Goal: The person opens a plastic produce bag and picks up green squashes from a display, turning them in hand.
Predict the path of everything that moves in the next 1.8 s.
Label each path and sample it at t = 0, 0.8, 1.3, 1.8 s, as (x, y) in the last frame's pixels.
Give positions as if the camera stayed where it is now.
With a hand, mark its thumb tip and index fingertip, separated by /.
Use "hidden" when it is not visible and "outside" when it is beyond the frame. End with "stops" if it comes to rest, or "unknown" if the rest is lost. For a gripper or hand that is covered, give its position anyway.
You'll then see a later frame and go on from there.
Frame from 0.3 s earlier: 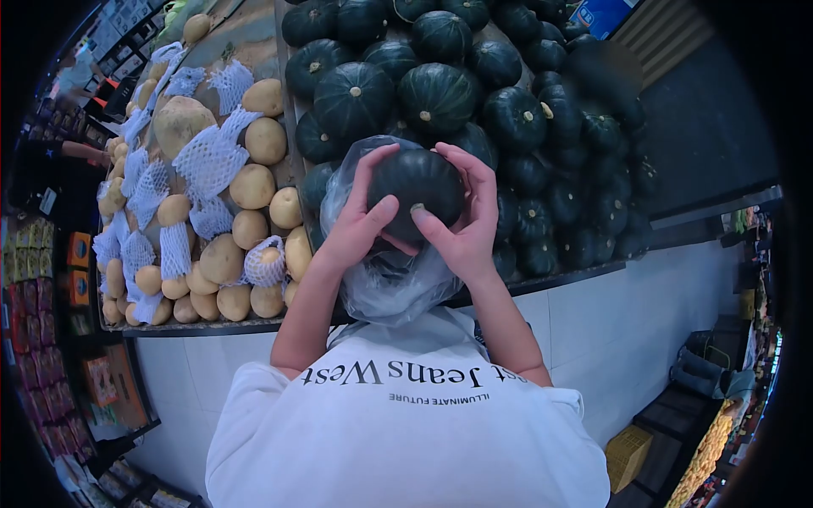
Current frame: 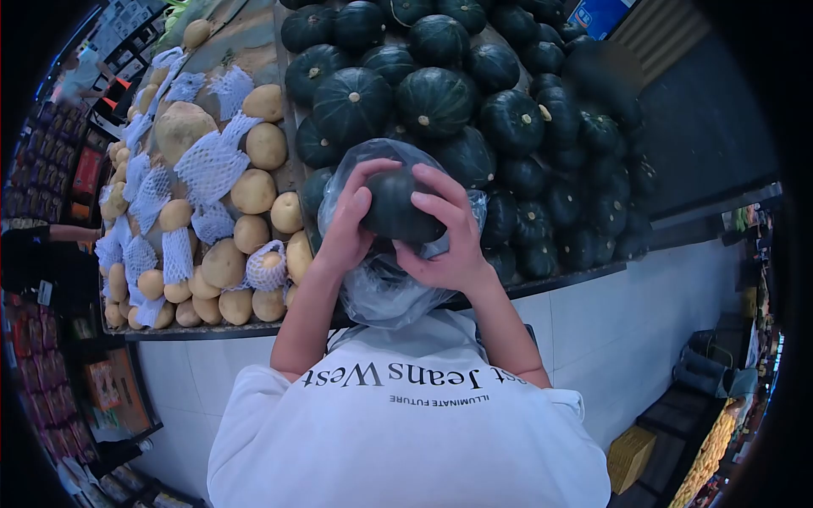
dark green squash: (404, 204) (402, 210) (415, 228) (416, 212)
clear plastic produce bag: (387, 279) (396, 284) (404, 286) (402, 278)
left hand: (364, 192)/(389, 156) (422, 254)/(332, 146) (420, 268)/(404, 174) (418, 248)/(413, 160)
right hand: (404, 238)/(418, 188) (406, 247)/(423, 163) (422, 257)/(418, 184) (424, 244)/(421, 168)

